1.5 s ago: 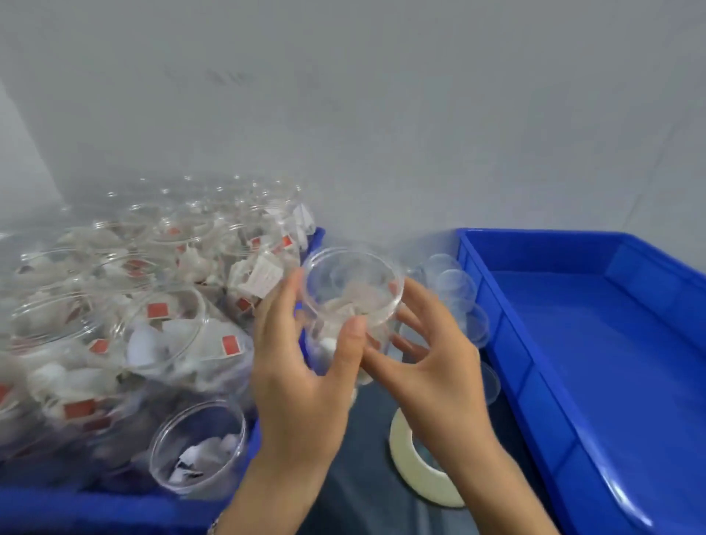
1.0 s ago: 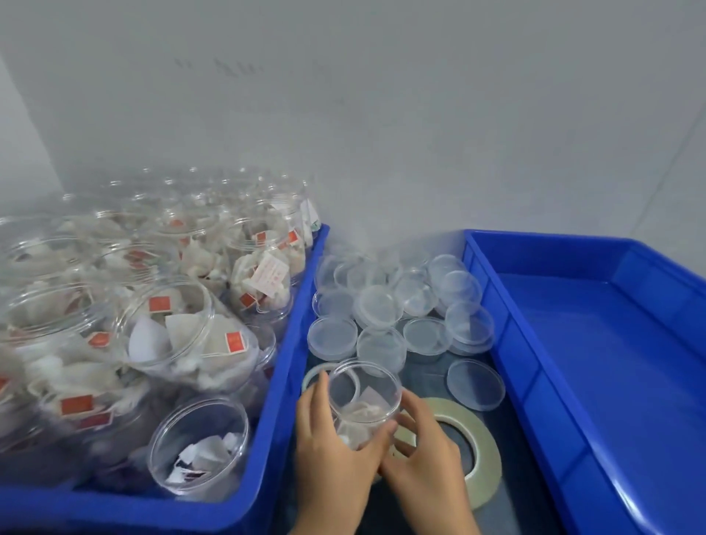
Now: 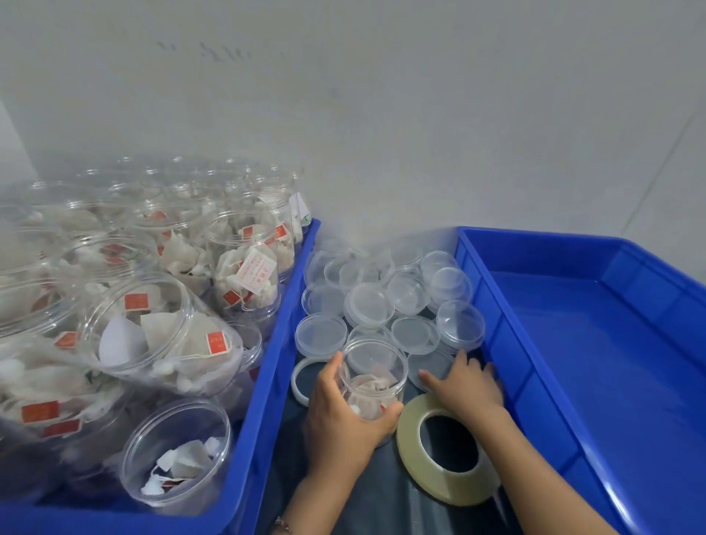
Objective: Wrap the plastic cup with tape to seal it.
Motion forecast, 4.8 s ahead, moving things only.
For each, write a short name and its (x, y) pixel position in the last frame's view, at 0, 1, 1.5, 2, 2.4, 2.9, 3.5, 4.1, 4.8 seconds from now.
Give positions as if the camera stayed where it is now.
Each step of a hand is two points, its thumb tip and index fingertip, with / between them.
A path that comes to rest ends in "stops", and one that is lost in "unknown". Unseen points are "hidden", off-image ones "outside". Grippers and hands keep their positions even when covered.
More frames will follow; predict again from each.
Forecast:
clear plastic cup with tea bags: (372, 386) (365, 388) (366, 390) (364, 388) (360, 386) (354, 384) (363, 395) hidden hidden
translucent round plastic lid: (438, 376) (363, 357) (362, 356) (362, 357) (356, 351) (360, 356) (363, 363) hidden hidden
left hand: (403, 414)/(339, 354) (398, 401)/(350, 350) (399, 402)/(353, 356) (396, 401)/(349, 348) (372, 389)/(367, 384) (382, 409)/(348, 357) (382, 408)/(353, 386) unknown
right hand: (420, 367)/(463, 351) (341, 380)/(339, 329) (342, 383)/(334, 331) (336, 380)/(334, 331) (330, 357)/(359, 329) (328, 375)/(343, 332) (356, 340)/(365, 335) unknown

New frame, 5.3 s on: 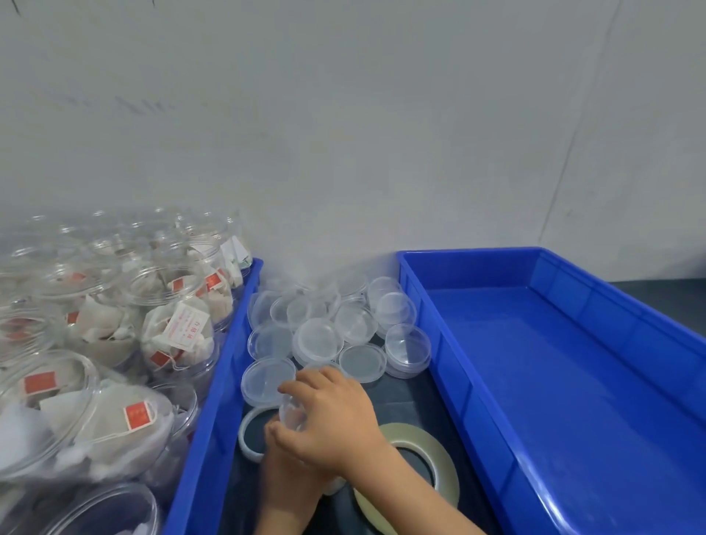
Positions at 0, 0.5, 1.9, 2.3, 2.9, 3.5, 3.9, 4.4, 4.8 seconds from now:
clear plastic cup with tea bags: hidden hidden (305, 441) (326, 434) stops
translucent round plastic lid: hidden hidden (297, 422) (319, 404) stops
yellowish tape roll: (406, 478) (406, 478) (428, 471) (427, 471) (413, 484) (422, 402) (417, 398) (408, 391) (409, 391)

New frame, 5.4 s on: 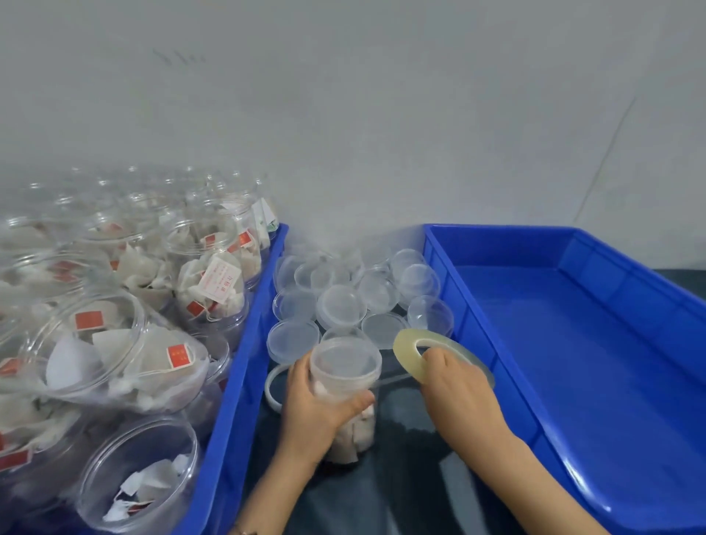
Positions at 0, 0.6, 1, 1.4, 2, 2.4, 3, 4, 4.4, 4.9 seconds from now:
clear plastic cup with tea bags: (347, 399) (352, 438) (373, 449) (353, 442) (337, 413) (338, 434) (361, 442) (366, 419) (353, 416) (353, 418)
translucent round plastic lid: (345, 361) (348, 370) (373, 398) (353, 404) (335, 382) (332, 370) (360, 366) (364, 395) (349, 389) (350, 387)
yellowish tape roll: (443, 360) (391, 340) (381, 354) (381, 365) (384, 378) (399, 352) (388, 336) (404, 382) (401, 382) (387, 350)
left hand: (375, 401)/(335, 349) (355, 400)/(359, 367) (334, 366)/(376, 373) (300, 362)/(319, 377) (375, 420)/(315, 364) (355, 406)/(326, 360) (377, 405)/(359, 354) (416, 445)/(346, 366) (384, 424)/(322, 343) (381, 422)/(336, 348)
right hand: (452, 409)/(432, 384) (412, 349)/(400, 347) (380, 375)/(383, 356) (392, 386)/(385, 371) (399, 399)/(389, 381) (438, 390)/(424, 374) (422, 370)/(411, 355) (405, 406)/(409, 395) (406, 395)/(393, 369) (401, 373)/(397, 372)

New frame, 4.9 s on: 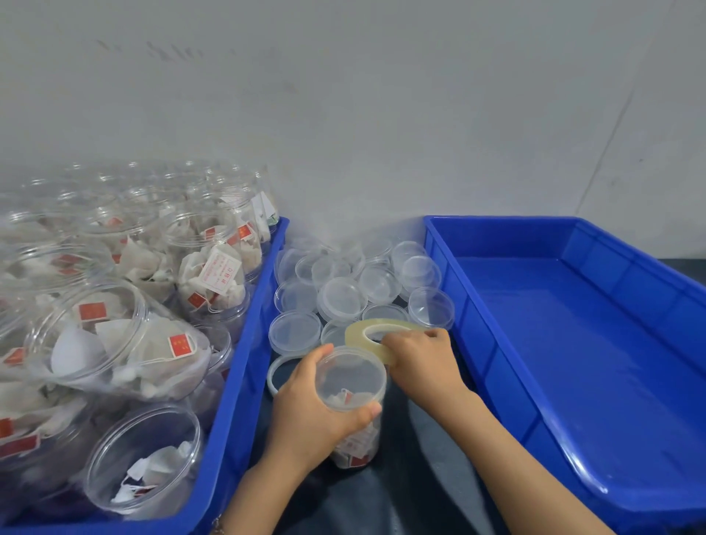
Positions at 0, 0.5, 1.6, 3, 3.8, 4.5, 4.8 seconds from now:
translucent round plastic lid: (350, 376) (350, 377) (357, 367) (359, 364) (354, 354) (353, 346) (354, 340)
yellowish tape roll: (387, 340) (384, 340) (411, 332) (433, 352) (416, 343) stops
left hand: (380, 409)/(335, 338) (369, 409)/(348, 335) (399, 377)/(363, 336) (394, 373)/(369, 341) (378, 355)/(350, 336) (374, 341)/(343, 330) (374, 337)/(343, 328)
right hand: (400, 363)/(396, 362) (389, 354)/(382, 348) (383, 353)/(379, 292) (389, 378)/(380, 335) (375, 359)/(372, 337) (370, 334)/(366, 315) (371, 328)/(366, 311)

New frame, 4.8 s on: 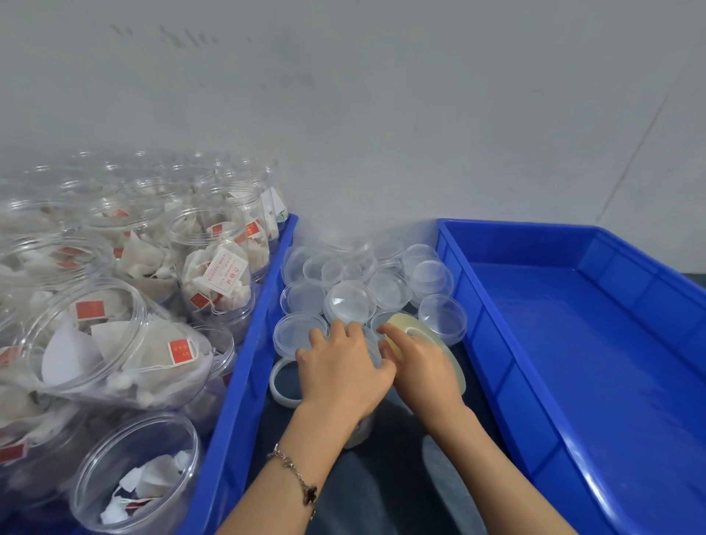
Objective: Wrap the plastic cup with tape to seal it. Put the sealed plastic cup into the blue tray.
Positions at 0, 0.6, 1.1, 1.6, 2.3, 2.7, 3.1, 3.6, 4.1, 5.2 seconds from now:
clear plastic cup with tea bags: (357, 421) (358, 418) (356, 417) (366, 439) (349, 412) (352, 408) (400, 343) (518, 241) (482, 258) (469, 246)
translucent round plastic lid: (363, 349) (362, 347) (359, 347) (356, 360) (350, 384) (353, 383) (402, 323) (515, 213) (482, 241) (471, 231)
yellowish tape roll: (425, 354) (425, 335) (419, 327) (411, 268) (449, 398) (447, 413) stops
left hand: (385, 347)/(351, 335) (381, 348)/(348, 329) (376, 344)/(341, 326) (399, 373)/(369, 349) (360, 393)/(310, 350) (389, 430)/(320, 363) (446, 368)/(369, 293) (523, 243)/(485, 205) (470, 256)/(469, 231) (379, 221)/(368, 197)
right hand: (382, 337)/(376, 318) (382, 329)/(378, 320) (375, 321)/(372, 312) (402, 256)/(394, 244) (394, 401)/(416, 368) (407, 404)/(404, 383) (406, 364)/(426, 293) (521, 217)/(526, 200) (487, 251)/(490, 242) (392, 226)/(396, 187)

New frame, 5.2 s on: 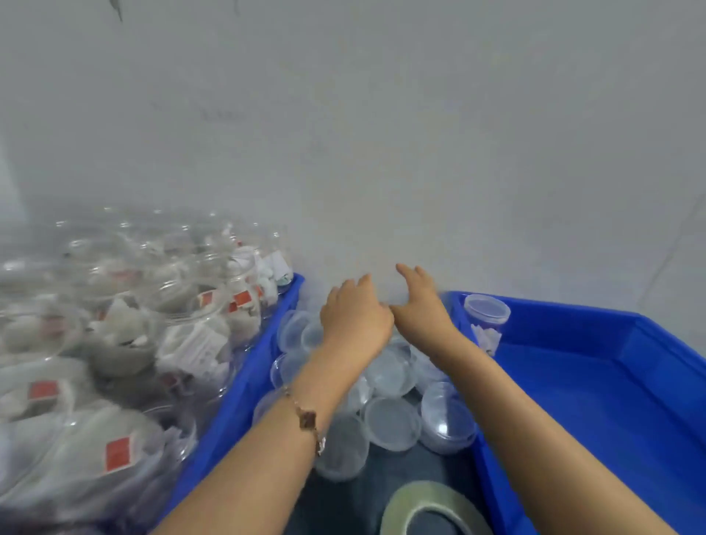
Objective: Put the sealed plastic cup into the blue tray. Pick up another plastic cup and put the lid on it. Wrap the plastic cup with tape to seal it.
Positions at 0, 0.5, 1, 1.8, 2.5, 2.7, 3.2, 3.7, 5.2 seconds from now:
clear plastic cup with tea bags: (61, 452) (61, 452) (43, 445) (309, 504) (321, 487) (321, 490) (329, 489) (316, 501) (317, 505)
translucent round plastic lid: (340, 446) (340, 446) (340, 446) hidden hidden hidden (358, 384) (311, 472) (303, 479)
left hand: (372, 301)/(364, 272) (50, 471)/(51, 441) (58, 489)/(8, 435) outside/(281, 464) outside/(283, 462) outside/(285, 463) outside/(287, 461) outside/(288, 470) outside/(312, 454)
right hand: (387, 307)/(396, 263) (144, 515)/(163, 422) outside/(18, 395) outside/(303, 515) (346, 473)/(341, 442) (349, 464)/(353, 461) (393, 376)/(387, 360) (276, 495)/(299, 407) (258, 504)/(264, 442)

